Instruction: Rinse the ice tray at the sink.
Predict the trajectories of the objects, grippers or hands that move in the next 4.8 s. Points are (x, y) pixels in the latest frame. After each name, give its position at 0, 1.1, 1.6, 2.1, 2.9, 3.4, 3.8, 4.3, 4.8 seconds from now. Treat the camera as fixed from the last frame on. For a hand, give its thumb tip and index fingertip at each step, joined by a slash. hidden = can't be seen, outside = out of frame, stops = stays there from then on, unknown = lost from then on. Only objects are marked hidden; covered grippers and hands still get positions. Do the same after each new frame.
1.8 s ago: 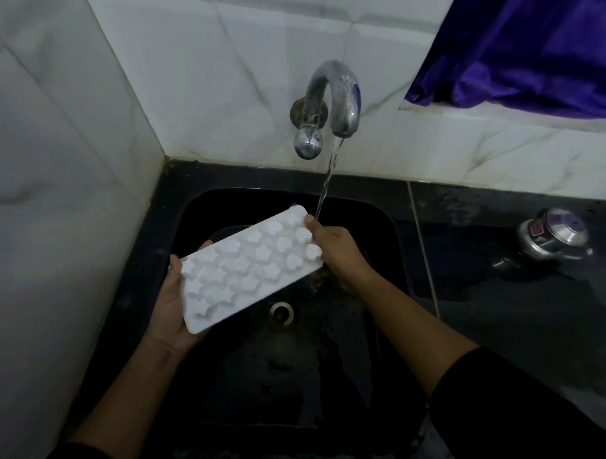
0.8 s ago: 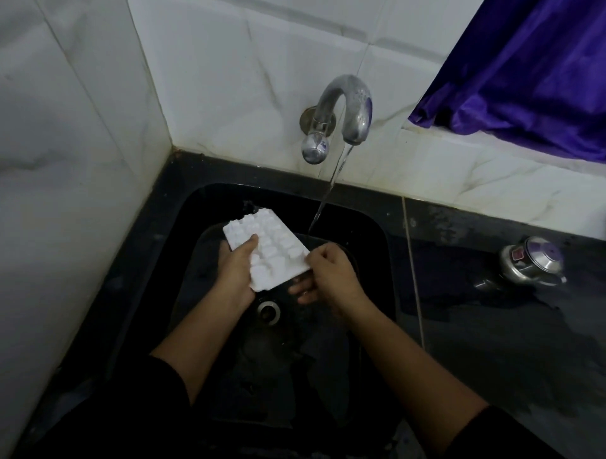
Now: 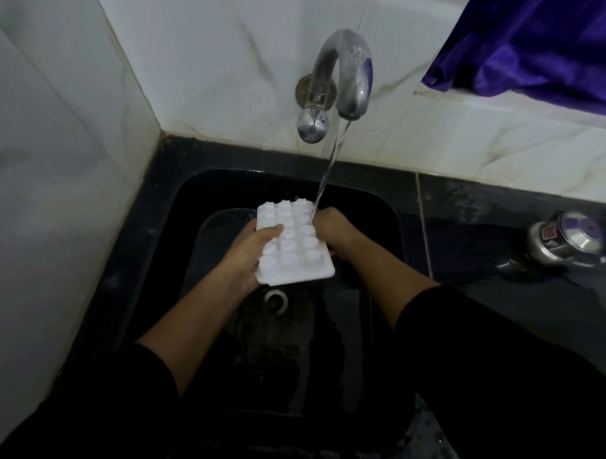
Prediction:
white ice tray: (292, 242) (290, 257) (303, 244) (321, 239) (324, 254) (323, 277) (307, 278) (293, 254) (291, 236)
left hand: (282, 230)/(287, 223) (287, 238)/(285, 232) (288, 225)/(296, 229) (300, 222)/(312, 226) (302, 228)/(310, 232) (290, 223)/(294, 226) (287, 211)/(285, 237) (272, 219)/(295, 218) (268, 206)/(284, 205)
right hand: (315, 220)/(308, 228) (316, 224)/(308, 234) (310, 228)/(306, 237) (332, 253)/(326, 233) (335, 236)/(328, 245) (329, 259)/(327, 256) (311, 262)/(305, 248) (295, 233)/(309, 231) (282, 223)/(295, 218)

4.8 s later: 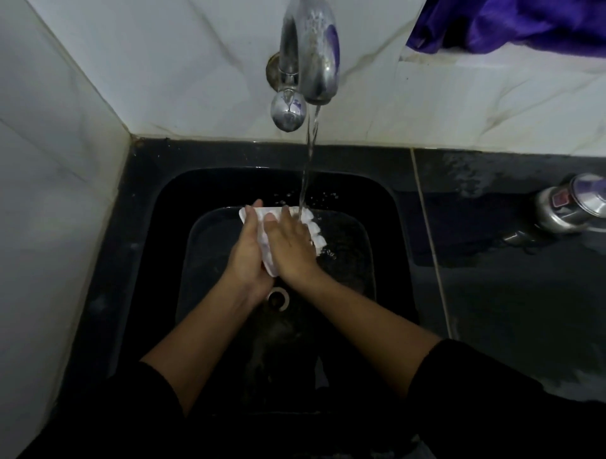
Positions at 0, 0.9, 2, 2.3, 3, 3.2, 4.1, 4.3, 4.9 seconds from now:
white ice tray: (282, 235) (305, 237) (293, 269) (312, 258) (309, 236) (288, 231) (264, 222) (268, 229) (304, 224)
left hand: (252, 207)/(271, 202) (243, 231)/(265, 239) (242, 207)/(251, 218) (262, 186)/(280, 194) (259, 233)/(270, 231) (218, 213)/(259, 224) (180, 214)/(214, 238) (199, 233)/(215, 262) (223, 198)/(246, 200)
right hand: (270, 222)/(285, 214) (357, 196)/(343, 209) (291, 223)/(291, 251) (316, 187)/(307, 205) (368, 186)/(345, 200) (342, 206)/(337, 218) (326, 213)/(336, 219) (314, 193)/(334, 215) (367, 232)/(363, 237)

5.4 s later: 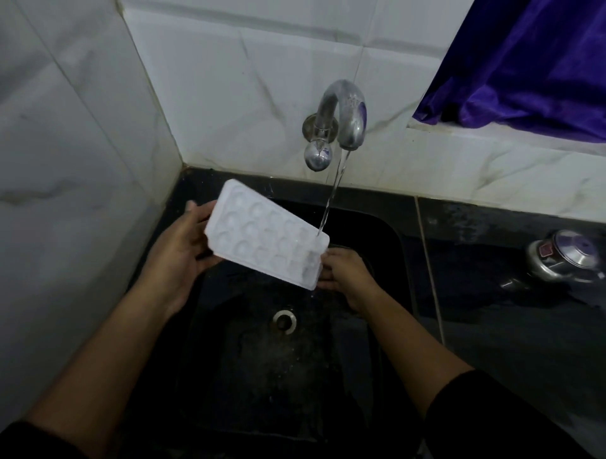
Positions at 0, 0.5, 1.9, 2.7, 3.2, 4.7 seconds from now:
white ice tray: (266, 235) (299, 250) (263, 256) (297, 193) (289, 308) (309, 360)
left hand: (195, 199)/(228, 201) (240, 250)/(261, 252) (195, 251)/(200, 250) (146, 158)/(183, 158) (223, 297)/(226, 279) (246, 322)/(266, 342)
right hand: (322, 260)/(311, 260) (364, 224)/(347, 226) (327, 204)/(322, 226) (445, 169)/(431, 144) (361, 296)/(351, 291) (373, 355)/(371, 342)

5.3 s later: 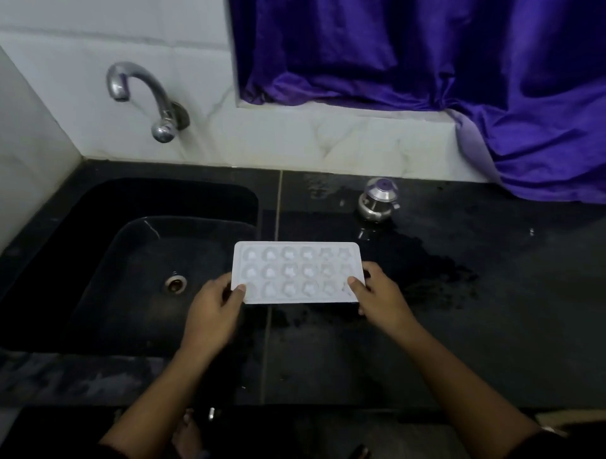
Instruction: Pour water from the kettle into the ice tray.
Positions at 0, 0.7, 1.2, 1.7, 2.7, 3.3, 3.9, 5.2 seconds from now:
white ice tray: (298, 273) (384, 295) stops
small steel kettle: (378, 200) (378, 200) (380, 200) (397, 205) (465, 263) (468, 249) (447, 258) (436, 255)
left hand: (250, 286)/(252, 278) (345, 307)/(319, 279) (356, 314)/(322, 281) (357, 314)/(321, 281) (360, 318)/(322, 280) stops
right hand: (358, 279)/(359, 270) (429, 284)/(434, 275) (391, 202)/(396, 208) (420, 208)/(427, 217) (476, 236)/(497, 259) (494, 228)/(517, 243) (453, 234)/(478, 251) (444, 228)/(466, 246)

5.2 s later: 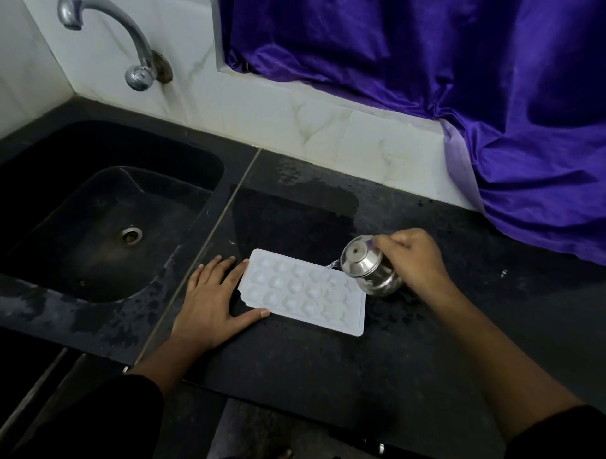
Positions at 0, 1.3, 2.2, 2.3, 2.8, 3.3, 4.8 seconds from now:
small steel kettle: (371, 266) (358, 239) (327, 248) (335, 245) (311, 240) (312, 241) (333, 238)
right hand: (377, 237)/(395, 261) (378, 216)/(383, 234) (329, 220)/(349, 240) (340, 216)/(358, 238) (311, 212)/(329, 233) (313, 212)/(328, 232) (356, 212)/(360, 230)

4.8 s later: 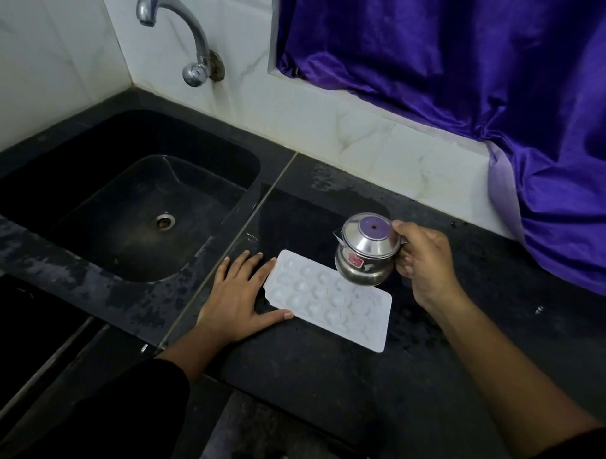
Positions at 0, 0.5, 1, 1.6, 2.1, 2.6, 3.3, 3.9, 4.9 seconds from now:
small steel kettle: (366, 249) (343, 273) (370, 272) (364, 280) (388, 281) (390, 288) (411, 292) (397, 299) (432, 311)
right hand: (394, 226)/(396, 245) (341, 247)/(365, 268) (387, 241)/(398, 271) (362, 253)/(384, 277) (403, 251)/(415, 283) (391, 261)/(416, 287) (432, 264)/(442, 297) (398, 272)/(423, 300) (439, 284)/(465, 317)

